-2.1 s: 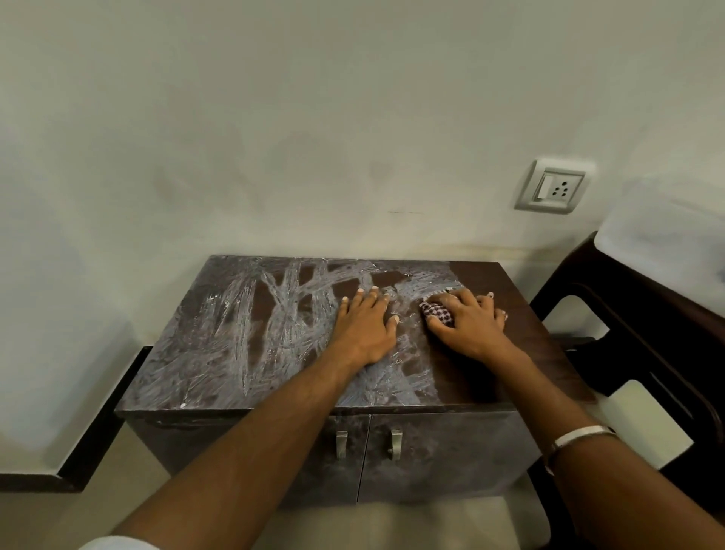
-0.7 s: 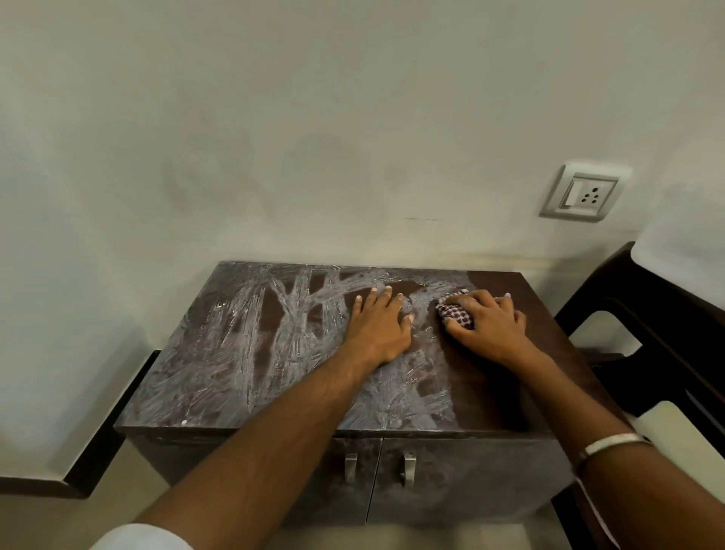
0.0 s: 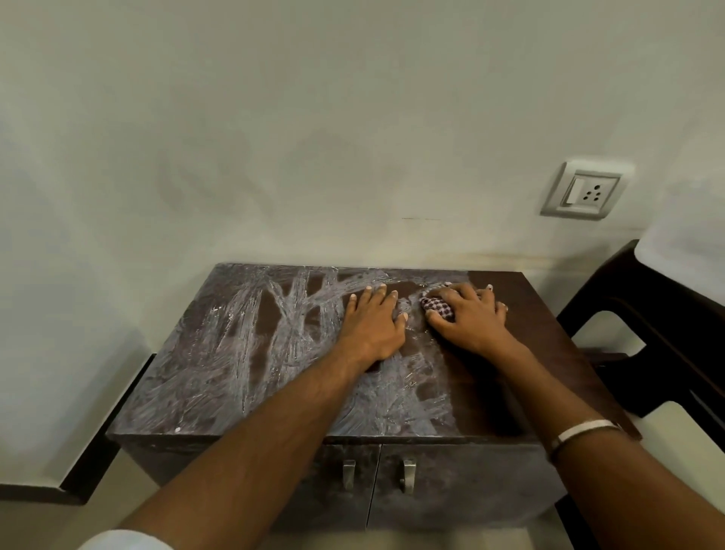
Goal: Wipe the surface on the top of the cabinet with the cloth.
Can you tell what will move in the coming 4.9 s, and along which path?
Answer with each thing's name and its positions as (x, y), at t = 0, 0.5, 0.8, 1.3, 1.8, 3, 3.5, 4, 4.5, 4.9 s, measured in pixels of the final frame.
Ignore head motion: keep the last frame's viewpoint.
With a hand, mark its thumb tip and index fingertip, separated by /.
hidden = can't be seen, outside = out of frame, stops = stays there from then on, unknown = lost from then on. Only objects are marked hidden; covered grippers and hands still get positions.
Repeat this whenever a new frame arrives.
maroon and white checkered cloth: (438, 307) (444, 302) (442, 297) (445, 295) (451, 283) (439, 278) (427, 275) (412, 274) (399, 276) (397, 272)
left hand: (404, 311)/(393, 286) (400, 308)/(390, 283) (402, 307)/(391, 282) (405, 301)/(396, 279) (407, 299)/(398, 278) (402, 297)/(393, 274) (397, 299)/(389, 275) (391, 297)/(382, 274) (379, 297)/(370, 275) (378, 298)/(368, 275)
right hand: (428, 312)/(434, 292) (434, 307)/(440, 288) (433, 302)/(439, 283) (434, 300)/(441, 281) (438, 290)/(447, 274) (430, 283)/(437, 266) (416, 279)/(428, 264) (399, 278)/(411, 262) (388, 281)/(398, 264) (385, 277)/(396, 260)

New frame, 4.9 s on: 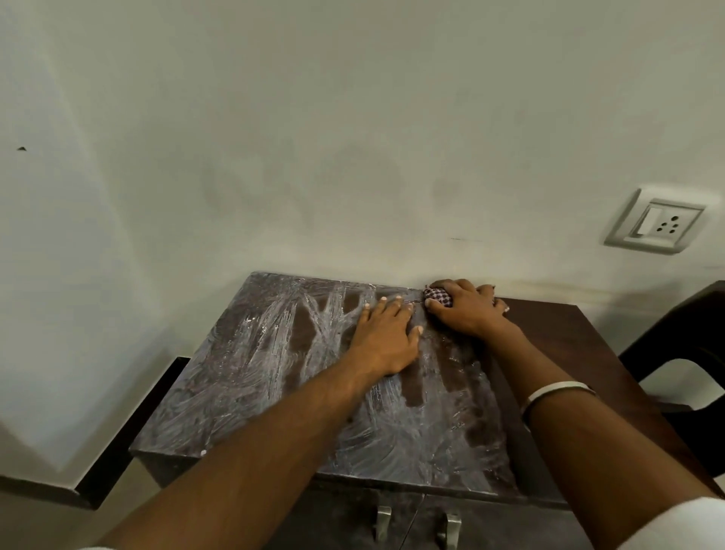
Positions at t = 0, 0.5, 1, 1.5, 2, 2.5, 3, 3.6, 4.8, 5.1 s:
maroon and white checkered cloth: (438, 296) (425, 300) (429, 315) (432, 331) (444, 342) (446, 349) (448, 357) (439, 388) (448, 419) (460, 439)
left hand: (419, 323)/(408, 297) (415, 325)/(406, 299) (413, 332)/(403, 304) (414, 340)/(402, 311) (409, 350)/(398, 319) (404, 358)/(394, 326) (404, 364)/(394, 331) (405, 377)/(393, 340) (405, 402)/(392, 359) (403, 409)/(391, 364)
right hand: (426, 300)/(437, 283) (414, 303)/(423, 285) (417, 319)/(428, 300) (421, 337)/(429, 315) (433, 348)/(439, 326) (432, 351)/(439, 329) (433, 362)/(443, 337) (426, 398)/(432, 367) (431, 428)/(441, 393) (446, 450)/(453, 412)

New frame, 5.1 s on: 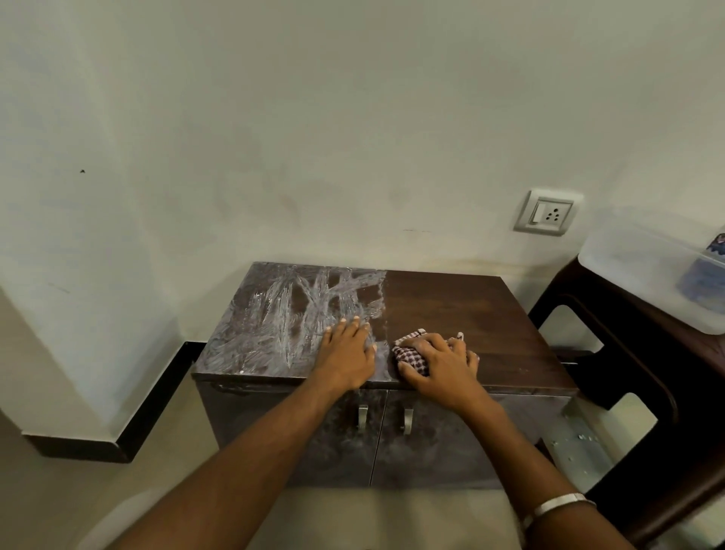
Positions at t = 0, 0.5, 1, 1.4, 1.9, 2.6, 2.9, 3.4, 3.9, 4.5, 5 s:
maroon and white checkered cloth: (410, 356) (407, 366) (396, 367) (386, 367) (372, 358) (361, 361) (351, 353) (360, 344) (359, 333) (359, 319) (359, 314)
left hand: (373, 342)/(365, 316) (374, 344)/(365, 318) (370, 345)/(361, 320) (359, 342)/(351, 317) (342, 342)/(335, 317) (336, 335)/(328, 312) (333, 333)/(327, 310) (333, 329)/(328, 307) (334, 323)/(327, 302) (335, 318)/(328, 299) (338, 313)/(332, 293)
right hand: (401, 361)/(407, 343) (397, 373)/(403, 353) (386, 374)/(388, 352) (374, 375)/(377, 353) (358, 363)/(365, 342) (349, 368)/(355, 345) (339, 358)/(351, 333) (347, 353)/(358, 330) (348, 343)/(360, 322) (344, 327)/(358, 309) (345, 323)/(358, 304)

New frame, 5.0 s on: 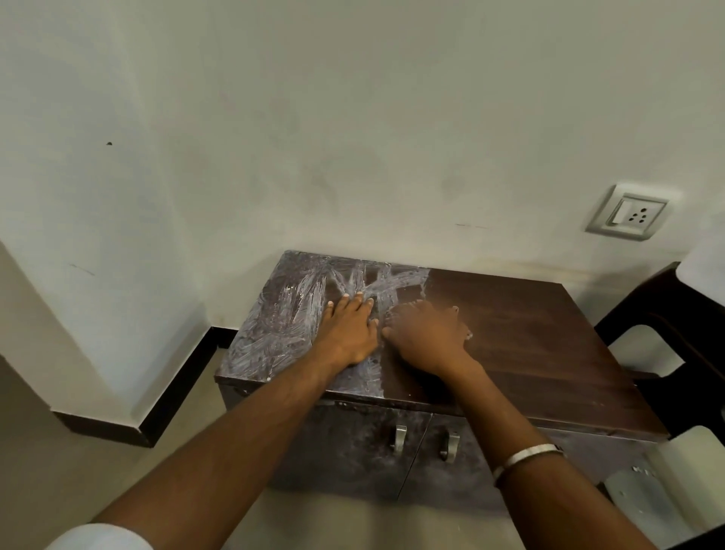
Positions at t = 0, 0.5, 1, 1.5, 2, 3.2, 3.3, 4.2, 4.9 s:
maroon and white checkered cloth: (400, 319) (401, 317) (407, 312) (408, 303) (413, 293) (404, 284) (408, 281) (403, 269) (397, 271)
left hand: (376, 317)/(369, 293) (376, 311)/(370, 288) (378, 305)/(372, 285) (378, 301)/(373, 281) (377, 297)/(372, 278) (381, 288)/(375, 269) (382, 288)/(375, 269) (380, 284)/(375, 265) (379, 281)/(374, 263)
right hand: (384, 328)/(398, 307) (388, 327)/(399, 304) (393, 322)/(404, 301) (397, 312)/(410, 292) (399, 300)/(413, 282) (396, 291)/(408, 274) (397, 284)/(410, 269) (393, 273)/(407, 260) (387, 276)/(399, 261)

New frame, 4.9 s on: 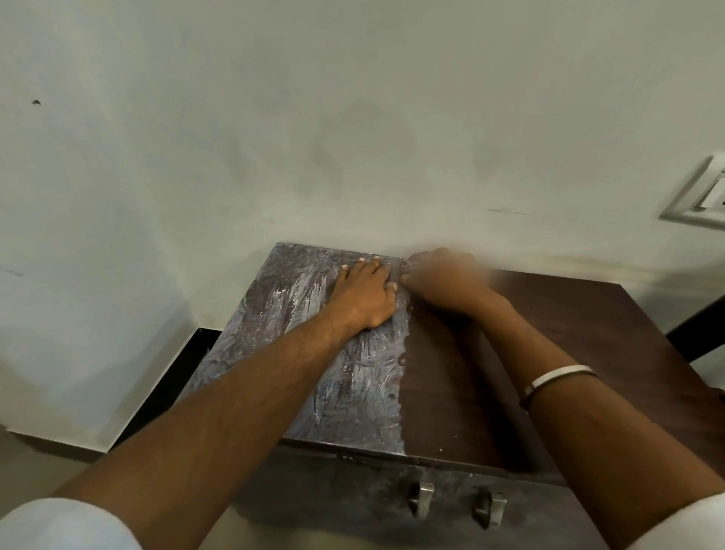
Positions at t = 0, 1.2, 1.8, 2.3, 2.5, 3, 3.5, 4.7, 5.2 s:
maroon and white checkered cloth: (415, 269) (374, 265) (380, 275) (376, 282) (368, 288) (374, 304) (378, 314) (371, 350) (379, 365)
left hand: (392, 282)/(386, 258) (360, 286)/(353, 261) (355, 289)/(347, 263) (346, 296)/(341, 270) (344, 299)/(339, 272) (344, 307)/(338, 279) (342, 316)/(335, 286) (334, 336)/(329, 302) (332, 346)/(325, 311)
right hand: (403, 275)/(417, 255) (358, 270)/(374, 251) (365, 280)/(380, 260) (362, 288)/(378, 265) (352, 295)/(365, 272) (358, 311)/(371, 286) (362, 325)/(376, 297) (350, 370)/(362, 332) (359, 386)/(371, 344)

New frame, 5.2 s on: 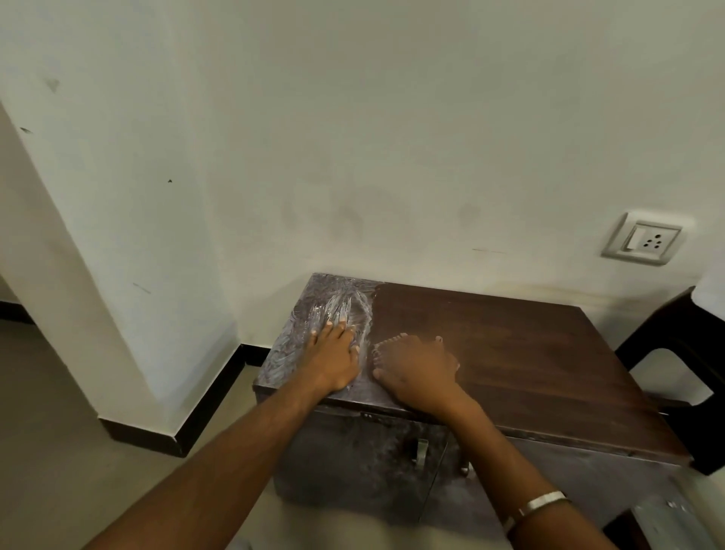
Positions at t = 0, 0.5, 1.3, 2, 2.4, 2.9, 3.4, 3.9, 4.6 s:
maroon and white checkered cloth: (390, 356) (385, 359) (388, 376) (366, 384) (357, 384) (351, 380) (350, 371) (349, 357) (351, 348)
left hand: (356, 343)/(351, 321) (355, 350)/(351, 326) (351, 357)/(346, 331) (341, 360)/(339, 334) (335, 358)/(333, 334) (320, 356)/(317, 331) (318, 354)/(314, 330) (317, 350)/(314, 327) (321, 338)/(318, 317)
right hand: (376, 368)/(384, 343) (370, 371)/(379, 346) (373, 391)/(382, 362) (350, 402)/(357, 369) (339, 400)/(348, 369) (336, 396)/(344, 366) (335, 385)/(345, 358) (332, 367)/(344, 343) (337, 359)/(348, 336)

